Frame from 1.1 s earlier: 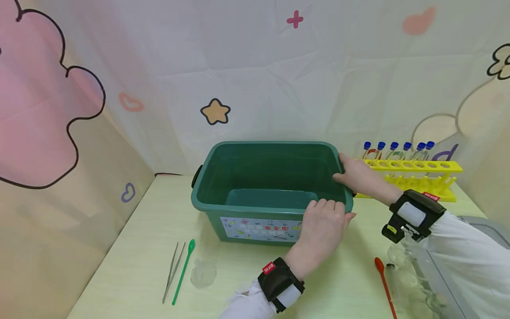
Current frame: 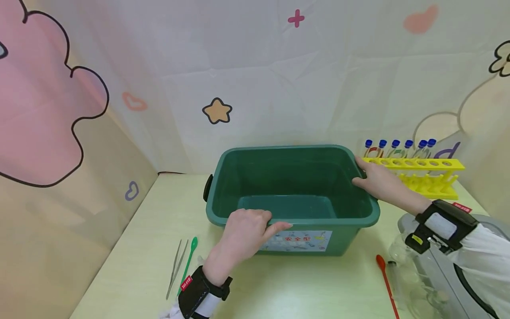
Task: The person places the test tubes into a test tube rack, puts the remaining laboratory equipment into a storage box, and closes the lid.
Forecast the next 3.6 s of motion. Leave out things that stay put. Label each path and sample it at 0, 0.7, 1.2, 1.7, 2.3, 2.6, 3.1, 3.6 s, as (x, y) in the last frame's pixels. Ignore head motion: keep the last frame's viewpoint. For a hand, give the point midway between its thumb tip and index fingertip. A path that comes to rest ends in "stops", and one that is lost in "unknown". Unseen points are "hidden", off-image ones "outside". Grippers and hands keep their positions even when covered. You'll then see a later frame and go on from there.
green plastic storage box: (292, 198) (299, 209) (301, 213) (303, 217) stops
left hand: (275, 227) (283, 241) (285, 249) (286, 253) (280, 245) (239, 200) (229, 189) (227, 188)
right hand: (351, 167) (361, 174) (366, 181) (368, 183) stops

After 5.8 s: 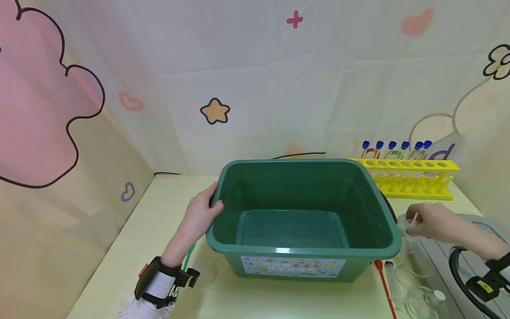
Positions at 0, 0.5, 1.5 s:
small clear glass bottle: (405, 234) (417, 214) hidden
right hand: (399, 223) (413, 200) unknown

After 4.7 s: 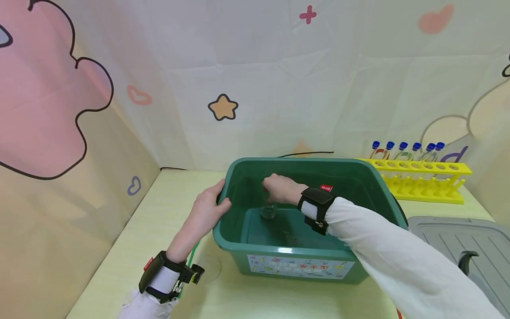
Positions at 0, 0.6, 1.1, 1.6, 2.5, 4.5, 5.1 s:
small clear glass beaker: hidden hidden hidden (421, 277) (421, 277) (421, 260) (442, 208)
right hand: (268, 196) (270, 199) (277, 187) (308, 167) (410, 166) (413, 248) (425, 197)

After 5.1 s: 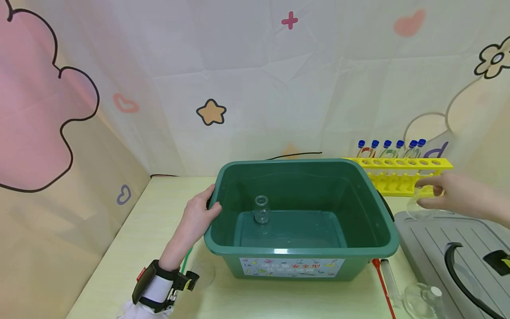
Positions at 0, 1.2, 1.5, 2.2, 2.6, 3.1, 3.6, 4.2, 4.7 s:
small clear glass beaker: (422, 202) (302, 170) (286, 182) (279, 201) (279, 208) (277, 211) stops
right hand: (408, 193) (300, 167) (286, 180) (279, 201) (280, 204) (278, 206) (277, 207) (277, 208) (279, 202)

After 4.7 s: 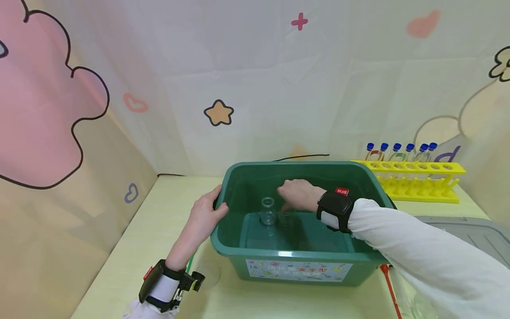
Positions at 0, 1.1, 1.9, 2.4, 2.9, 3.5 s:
right hand: (285, 204) (329, 175) (409, 195) (425, 229) unknown

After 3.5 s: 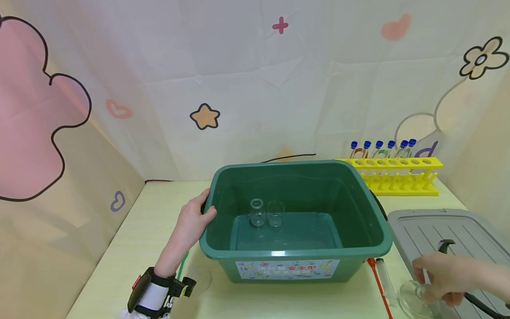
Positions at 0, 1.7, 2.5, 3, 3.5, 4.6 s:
glass alcohol lamp: (417, 299) (417, 199) (338, 174) (312, 181) (298, 194) (296, 212)
right hand: (414, 282) (410, 185) (338, 164) (312, 171) (298, 183) (297, 201)

